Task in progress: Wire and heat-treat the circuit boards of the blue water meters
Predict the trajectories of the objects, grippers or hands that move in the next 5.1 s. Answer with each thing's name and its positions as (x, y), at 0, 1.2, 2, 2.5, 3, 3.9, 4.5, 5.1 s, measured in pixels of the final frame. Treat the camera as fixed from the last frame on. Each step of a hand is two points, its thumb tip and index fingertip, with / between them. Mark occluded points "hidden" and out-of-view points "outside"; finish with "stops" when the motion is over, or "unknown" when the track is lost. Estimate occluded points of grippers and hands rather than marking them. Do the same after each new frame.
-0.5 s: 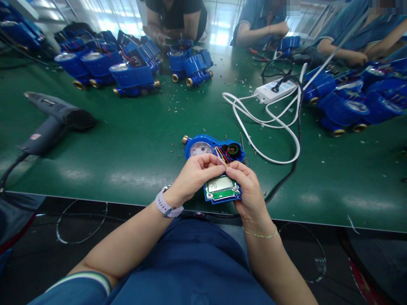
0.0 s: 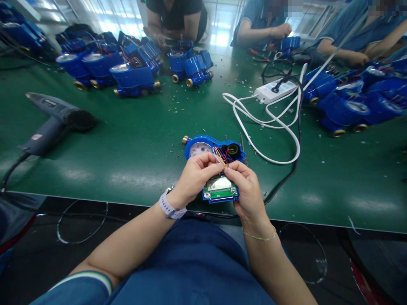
left hand: (227, 166)/(222, 167) (220, 166)/(221, 169) (210, 166)/(218, 171) (216, 168)/(218, 173) (219, 170)/(218, 174) (217, 170)/(217, 173) (217, 167)/(216, 171) (209, 164)/(210, 168)
right hand: (223, 168)/(227, 175) (222, 168)/(226, 174) (222, 167)/(225, 172) (221, 168)/(225, 173) (221, 170)/(225, 174) (221, 169)/(224, 174) (218, 172)/(217, 177) (219, 170)/(221, 176)

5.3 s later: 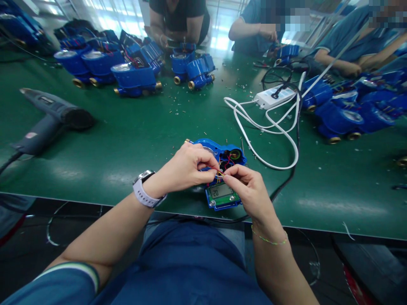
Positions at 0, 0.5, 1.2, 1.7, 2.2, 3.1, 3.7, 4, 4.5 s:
left hand: (214, 170)/(216, 175) (220, 173)/(219, 176) (223, 174)/(222, 176) (218, 171)/(214, 173) (221, 173)/(217, 176) (214, 177)/(213, 178) (218, 176)/(218, 177) (217, 176)/(218, 177) (215, 171)/(213, 174)

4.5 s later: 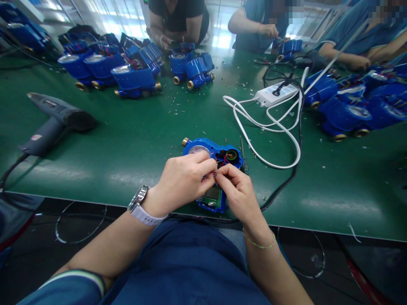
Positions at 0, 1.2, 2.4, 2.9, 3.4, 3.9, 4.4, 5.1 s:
left hand: (211, 171)/(209, 173) (212, 177)/(213, 181) (216, 183)/(215, 185) (217, 185)/(215, 186) (220, 185)/(215, 186) (212, 184)/(209, 186) (214, 183)/(212, 185) (218, 183)/(216, 186)
right hand: (216, 174)/(217, 183) (222, 180)/(219, 181) (223, 183)/(219, 184) stops

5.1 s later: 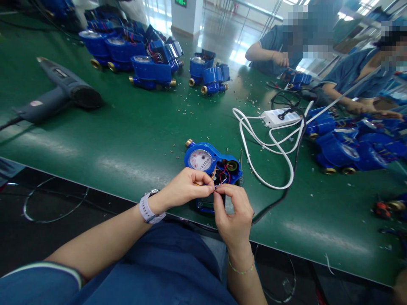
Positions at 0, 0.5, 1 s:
left hand: (214, 190)/(212, 192) (217, 177)/(213, 182) (210, 186)/(210, 188)

